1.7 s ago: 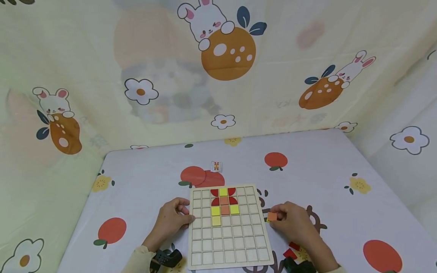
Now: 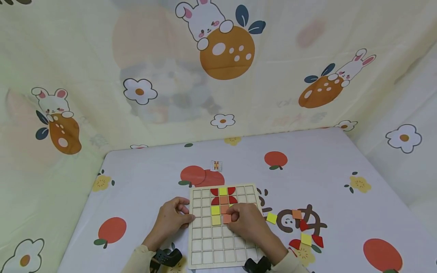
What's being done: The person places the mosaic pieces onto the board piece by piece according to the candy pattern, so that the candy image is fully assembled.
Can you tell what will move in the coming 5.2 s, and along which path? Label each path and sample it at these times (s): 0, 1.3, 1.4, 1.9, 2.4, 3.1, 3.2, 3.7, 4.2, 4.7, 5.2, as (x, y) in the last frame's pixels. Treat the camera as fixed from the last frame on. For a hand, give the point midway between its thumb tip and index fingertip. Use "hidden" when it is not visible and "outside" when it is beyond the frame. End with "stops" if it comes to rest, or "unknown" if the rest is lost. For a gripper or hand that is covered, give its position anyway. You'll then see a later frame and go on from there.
yellow square tile: (272, 218) (272, 218) (272, 218) (272, 217) (272, 217) (268, 214) (267, 214) (267, 211) (250, 214) (239, 216) (237, 217)
right hand: (235, 217) (234, 218) (233, 218) (254, 208) (275, 215) (272, 210) (272, 211) (271, 210) (255, 212) (245, 215) (243, 216)

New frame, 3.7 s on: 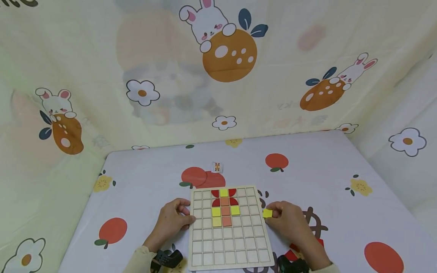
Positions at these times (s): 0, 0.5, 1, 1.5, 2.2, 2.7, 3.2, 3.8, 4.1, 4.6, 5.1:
yellow square tile: (268, 213) (251, 215) (240, 217) (238, 219) stops
right hand: (272, 212) (256, 214) (246, 216) (243, 218) (244, 219) (243, 218) (243, 217) (284, 224) (289, 242) (292, 252) (293, 254)

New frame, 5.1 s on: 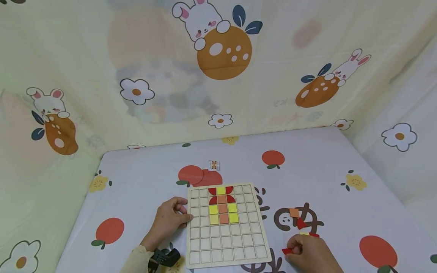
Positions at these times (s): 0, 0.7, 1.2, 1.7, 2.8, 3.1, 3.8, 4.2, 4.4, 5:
red quarter-circle tile: (287, 251) (281, 245) (254, 240) (235, 234) (225, 240) (222, 238) (216, 230) stops
right hand: (290, 250) (283, 244) (260, 239) (240, 234) (232, 238) (231, 235) (226, 226) (224, 225) (223, 225) (224, 229)

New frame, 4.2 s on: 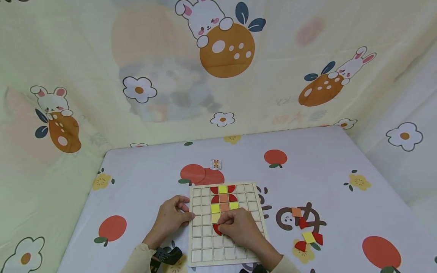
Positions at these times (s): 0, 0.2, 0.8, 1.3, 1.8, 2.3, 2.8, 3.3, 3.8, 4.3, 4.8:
right hand: (226, 224) (225, 224) (226, 228) (226, 227) (226, 227) (225, 228) (227, 227) (230, 224) (293, 206) (297, 211) (293, 214)

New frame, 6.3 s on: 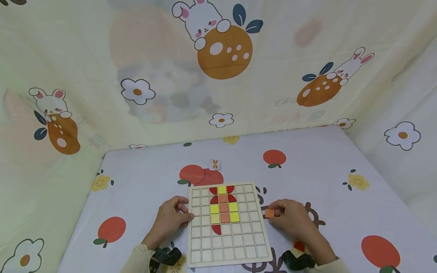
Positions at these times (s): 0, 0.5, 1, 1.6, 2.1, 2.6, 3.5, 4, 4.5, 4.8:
orange square tile: (270, 213) (248, 218) (235, 225) (230, 226) (228, 227) stops
red quarter-circle tile: (298, 230) (298, 230) (298, 230) (298, 230) (298, 230) (298, 230) (298, 230) (298, 230) (293, 229) (282, 220)
right hand: (274, 213) (255, 218) (241, 224) (237, 226) (236, 227) (235, 227) (260, 216) (297, 224) (297, 228) (287, 219)

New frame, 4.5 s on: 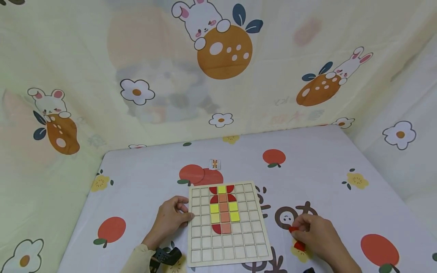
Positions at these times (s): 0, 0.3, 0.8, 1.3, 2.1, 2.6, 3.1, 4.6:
red quarter-circle tile: (294, 229) (283, 219) (268, 218) (255, 218) (238, 226) stops
right hand: (297, 227) (287, 218) (276, 214) (263, 212) (246, 219) (244, 220) (244, 221) (270, 222)

